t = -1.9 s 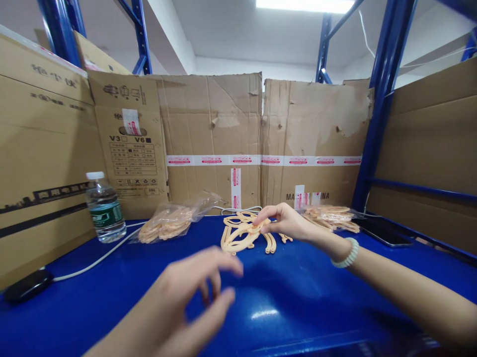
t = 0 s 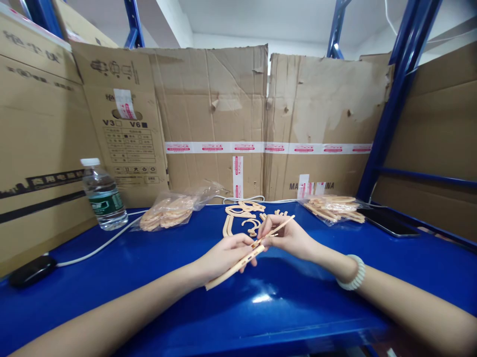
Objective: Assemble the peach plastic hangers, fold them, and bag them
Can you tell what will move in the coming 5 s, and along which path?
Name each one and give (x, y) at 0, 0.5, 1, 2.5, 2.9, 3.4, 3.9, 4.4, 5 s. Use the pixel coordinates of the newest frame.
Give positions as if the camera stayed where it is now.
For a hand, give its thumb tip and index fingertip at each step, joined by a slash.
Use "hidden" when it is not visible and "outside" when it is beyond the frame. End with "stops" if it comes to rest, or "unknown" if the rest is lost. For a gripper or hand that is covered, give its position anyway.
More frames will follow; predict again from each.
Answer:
peach folding plastic hanger: (235, 269) (237, 280) (237, 283) (234, 261) (238, 247) (236, 245) (234, 240) (231, 243) (236, 247)
peach hanger end extension: (278, 227) (279, 236) (286, 266) (291, 221) stops
curved peach hanger arm: hidden hidden hidden hidden hidden (257, 222) (280, 226) (285, 215) (277, 225)
left hand: (257, 244)/(256, 247) (253, 249)/(252, 265) (254, 249)/(247, 266) (235, 222)/(245, 228) (249, 232)/(248, 237) (236, 229)/(240, 233) (238, 225)/(242, 233) (233, 228)/(236, 233) (240, 230)/(241, 236)
right hand: (260, 242)/(267, 237) (262, 244)/(256, 250) (264, 254)/(261, 259) (248, 292)/(248, 279) (248, 268)/(250, 264) (251, 252)/(251, 253) (259, 251)/(257, 252) (262, 239)/(263, 245) (285, 229)/(279, 234)

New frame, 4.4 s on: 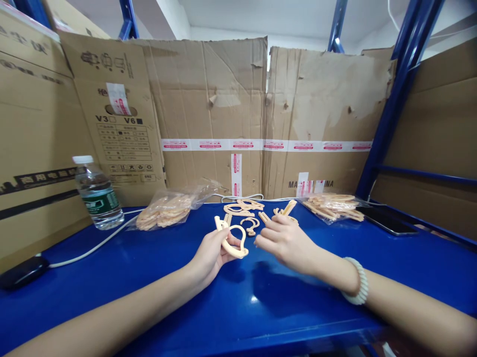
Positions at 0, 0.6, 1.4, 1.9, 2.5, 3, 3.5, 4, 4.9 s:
peach folding plastic hanger: (230, 243) (234, 247) (234, 248) (234, 249) (236, 250) (238, 241) (236, 237) (234, 232) (233, 255)
curved peach hanger arm: (285, 214) (277, 224) (274, 226) stops
peach hanger end extension: hidden hidden hidden hidden hidden hidden hidden (270, 238) (281, 265)
left hand: (231, 228)/(235, 233) (238, 230)/(240, 236) (243, 229)/(240, 240) (241, 231)/(242, 238) (242, 237)/(245, 235) (250, 235)/(248, 236) (245, 233)/(246, 236) (242, 230)/(246, 233) (248, 248)/(247, 246)
right hand: (261, 239)/(262, 245) (285, 228)/(278, 233) (272, 243)/(266, 237) (269, 235)/(268, 236) (269, 235)/(265, 234) (262, 251)/(253, 249) (262, 247)/(247, 232) (262, 224)/(259, 218) (254, 246)/(253, 261)

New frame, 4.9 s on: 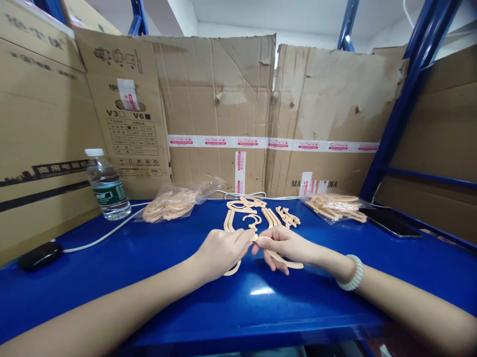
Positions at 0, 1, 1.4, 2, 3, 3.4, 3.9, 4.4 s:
peach folding plastic hanger: (235, 248) (226, 262) (225, 256) (237, 247) (238, 224) (226, 234) (211, 220) (222, 226)
peach hanger end extension: (282, 259) (261, 231) (287, 201) (289, 211) (293, 218) stops
peach hanger hook: hidden hidden hidden (246, 242) (255, 238) (256, 247) (262, 233) (254, 226)
left hand: (249, 242)/(249, 240) (244, 237)/(243, 243) (242, 222)/(241, 236) (240, 215)/(237, 226) (253, 243)/(255, 237) (251, 249)/(245, 251) (242, 236)/(238, 240) (221, 226)/(224, 232)
right hand: (256, 241)/(254, 255) (260, 230)/(264, 244) (286, 203)/(281, 205) (293, 211)/(279, 210) (258, 243)/(257, 239) (255, 252)/(256, 248) (254, 240)/(259, 237) (256, 229)/(252, 228)

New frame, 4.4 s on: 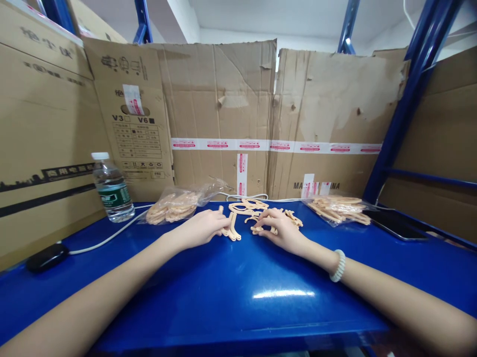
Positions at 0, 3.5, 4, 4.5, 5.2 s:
peach folding plastic hanger: (239, 208) (240, 205) (247, 196) (255, 221) (253, 242)
right hand: (259, 232)/(255, 230) (247, 214)/(245, 205) (255, 202)/(251, 191) (267, 222)/(257, 209) (260, 238)/(256, 221)

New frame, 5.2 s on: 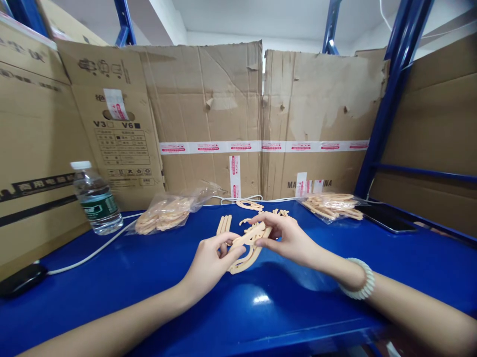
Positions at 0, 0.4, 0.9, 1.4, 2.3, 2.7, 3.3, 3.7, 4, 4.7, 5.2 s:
peach folding plastic hanger: (246, 248) (238, 241) (237, 247) (234, 273) (231, 292) (230, 284) (224, 271) (226, 265) (230, 263) (232, 263) (235, 253)
peach hanger end extension: hidden hidden (259, 202) (269, 224) (275, 268) (282, 230) (299, 212) (302, 219) (300, 220) (297, 224) (297, 224)
left hand: (245, 248)/(242, 245) (234, 231)/(234, 236) (232, 231)/(231, 247) (251, 249)/(243, 256) (248, 253)/(245, 271) (250, 250)/(250, 267) (242, 241)/(246, 244) (241, 238)/(245, 236) (241, 239)/(245, 231) (231, 230)/(242, 227) (244, 241)/(244, 248)
right hand: (254, 243)/(249, 226) (258, 233)/(262, 232) (265, 218)/(270, 222) (253, 245)/(256, 241) (258, 259)/(256, 262) (268, 229)/(257, 234) (298, 215)/(292, 210) (298, 217)/(292, 216) (298, 216)/(294, 217) (248, 293)/(243, 292) (249, 274)/(247, 274)

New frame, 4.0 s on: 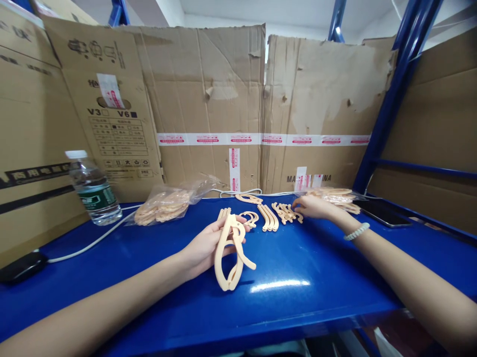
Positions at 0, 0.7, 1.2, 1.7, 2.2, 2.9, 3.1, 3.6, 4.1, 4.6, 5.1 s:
peach folding plastic hanger: (229, 253) (231, 253) (235, 244) (229, 238) (225, 238) (230, 247) (231, 248) (231, 248) (233, 245) (231, 239) (231, 232)
curved peach hanger arm: hidden hidden (244, 228) (273, 219) (278, 213) (267, 217) (267, 217) (270, 219) (275, 215) stops
left hand: (240, 230)/(244, 222) (231, 221)/(241, 219) (244, 231)/(243, 239) (235, 223)/(235, 231) (227, 220)/(230, 229) (239, 227)/(234, 240) (239, 227)/(235, 241) (237, 228)/(237, 239) (242, 228)/(238, 232) (237, 226)/(242, 224) (233, 226)/(239, 224)
right hand: (297, 209)/(292, 210) (247, 281)/(241, 280) (248, 263)/(246, 263) (255, 246)/(249, 247) (256, 238)/(255, 246) (265, 223)/(258, 224) (265, 225)/(258, 222) (263, 225)/(258, 223) (254, 251)/(248, 253) (257, 237)/(247, 231) (258, 222)/(254, 219)

